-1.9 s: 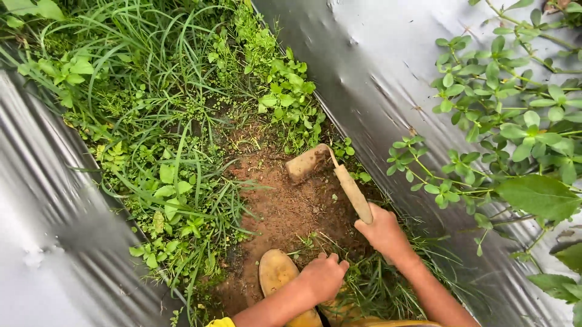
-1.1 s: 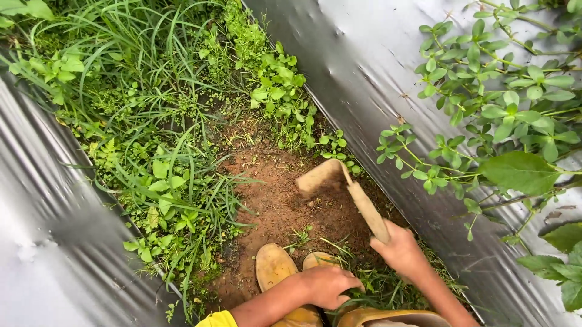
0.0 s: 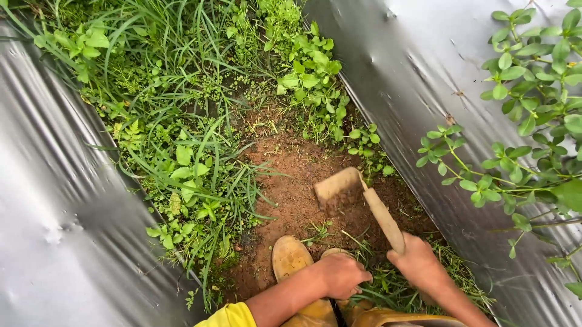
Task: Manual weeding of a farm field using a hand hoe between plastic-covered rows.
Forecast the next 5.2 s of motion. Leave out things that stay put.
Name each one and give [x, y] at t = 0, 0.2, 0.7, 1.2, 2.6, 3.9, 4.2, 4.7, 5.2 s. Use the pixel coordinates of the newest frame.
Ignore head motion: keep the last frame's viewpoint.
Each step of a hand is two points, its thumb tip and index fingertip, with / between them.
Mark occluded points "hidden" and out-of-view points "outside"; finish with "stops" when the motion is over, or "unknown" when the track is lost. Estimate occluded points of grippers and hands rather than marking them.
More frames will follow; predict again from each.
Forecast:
hand hoe with wooden handle: [372, 197] [397, 201] [365, 216] [436, 255] [462, 177] [453, 149] [453, 153] [461, 156] [460, 161]
left hand: [347, 280]/[368, 282] [349, 280]/[364, 282] [353, 283]/[366, 281] [364, 287]/[378, 271] [359, 131]/[359, 127] [393, 157]/[366, 134] [390, 160]/[370, 140] [391, 166]/[368, 149] [389, 166]/[363, 142]
right hand: [392, 251]/[395, 248] [409, 264]/[420, 267] [404, 266]/[407, 261] [441, 303]/[455, 309] [491, 222]/[476, 219] [476, 205]/[496, 193] [470, 205]/[494, 191] [479, 207]/[498, 198] [484, 208]/[497, 203]

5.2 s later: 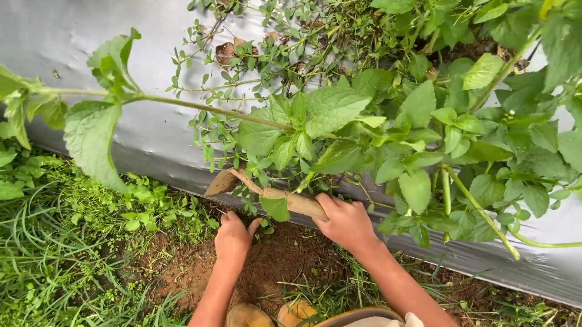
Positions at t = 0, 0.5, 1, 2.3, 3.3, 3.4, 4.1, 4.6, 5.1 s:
hand hoe with wooden handle: [276, 196] [281, 199] [284, 202] [272, 202] [272, 204] [271, 205] [276, 202] [272, 207] [271, 206]
left hand: [260, 221]/[231, 218] [250, 222]/[242, 225] [271, 235]/[265, 236] [266, 223]/[256, 229] [251, 219]/[243, 219] [249, 219]/[242, 219] [244, 220]/[240, 223] [249, 218]/[244, 219] [256, 234]/[253, 233]
right hand: [317, 212]/[320, 204] [322, 209]/[327, 214] [326, 215]/[333, 211] [331, 207]/[327, 215] [326, 210]/[321, 211] [325, 206]/[321, 210] [325, 214]/[325, 205] [321, 205]/[323, 212] [327, 205]/[328, 214]

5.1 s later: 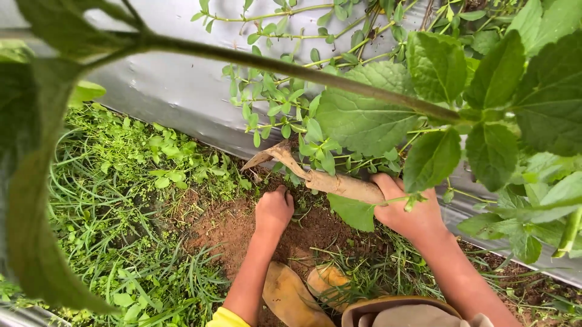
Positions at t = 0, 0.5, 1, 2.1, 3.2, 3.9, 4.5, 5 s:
left hand: [290, 199]/[286, 196] [303, 192]/[291, 199] [315, 202]/[307, 208] [312, 202]/[312, 203] [315, 201]/[308, 201] [300, 192]/[304, 205] [291, 185]/[293, 184] [304, 194]/[304, 198]
right hand: [387, 186]/[386, 197] [370, 186]/[383, 191] [370, 185]/[382, 201] [369, 189]/[384, 198] [364, 197]/[383, 185] [376, 188]/[375, 188] [377, 189]/[380, 193] [382, 192]/[385, 192]

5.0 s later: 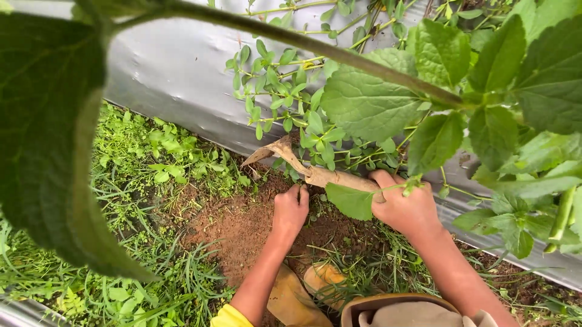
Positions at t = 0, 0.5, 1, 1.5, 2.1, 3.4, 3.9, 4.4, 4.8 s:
left hand: [303, 192]/[304, 196] [298, 183]/[300, 197] [310, 196]/[307, 206] [301, 190]/[297, 207] [286, 182]/[288, 192] [303, 193]/[297, 204] [318, 204]/[309, 203] [339, 200]/[330, 199] [352, 213]/[344, 213]
right hand: [381, 190]/[384, 190] [380, 185]/[379, 191] [373, 190]/[382, 189] [383, 181]/[384, 191] [378, 179]/[384, 200] [372, 177]/[381, 193] [380, 189]/[386, 192] [370, 189]/[376, 184] [371, 191]/[377, 184]

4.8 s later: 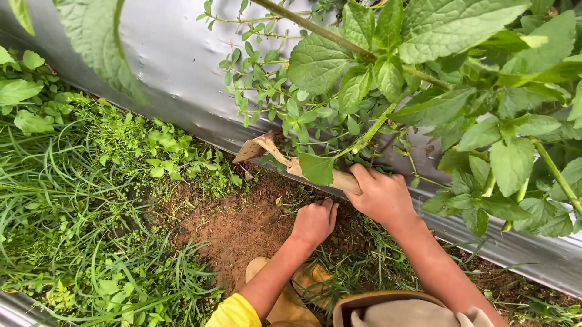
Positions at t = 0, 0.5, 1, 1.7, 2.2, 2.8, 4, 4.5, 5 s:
hand hoe with wooden handle: [296, 167] [296, 171] [295, 169] [301, 168] [302, 167] [299, 170] [337, 174] [324, 170] [247, 158]
left hand: [335, 208]/[328, 210] [333, 200]/[323, 212] [318, 216]/[311, 209] [294, 208]/[280, 203] [300, 211]/[298, 207] [341, 244]/[331, 232] [188, 186]/[193, 174] [197, 158]/[191, 152] [199, 163]/[205, 171]
right hand: [350, 184]/[355, 176] [349, 183]/[355, 176] [350, 186]/[355, 177] [349, 185]/[358, 178] [351, 183]/[362, 182] [351, 188]/[359, 180] [366, 188]/[372, 179] [318, 203]/[336, 207] [263, 200]/[273, 182]

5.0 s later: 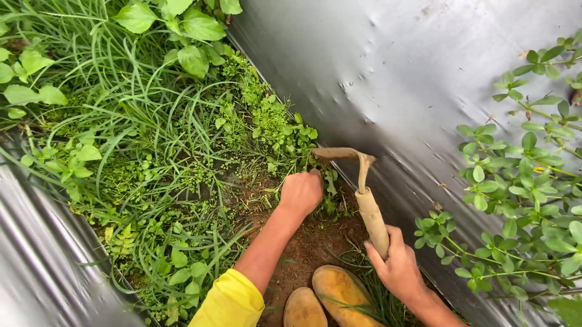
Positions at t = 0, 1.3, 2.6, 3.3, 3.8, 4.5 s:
hand hoe with wooden handle: [365, 197] [329, 202] [339, 203] [328, 185] [300, 163] [340, 204]
small leafy weed sprig: hidden [292, 256] [294, 245] [289, 247] [301, 251] [309, 266]
left hand: [312, 176]/[312, 186] [298, 267]/[276, 282] [285, 251]/[292, 238] [281, 255]/[292, 233] [296, 242]/[296, 232] [306, 257]/[305, 247]
right hand: [367, 249]/[380, 235] [341, 249]/[350, 234] [348, 248]/[356, 243] [338, 232]/[343, 231] [313, 203]/[322, 210] [349, 248]/[354, 245]

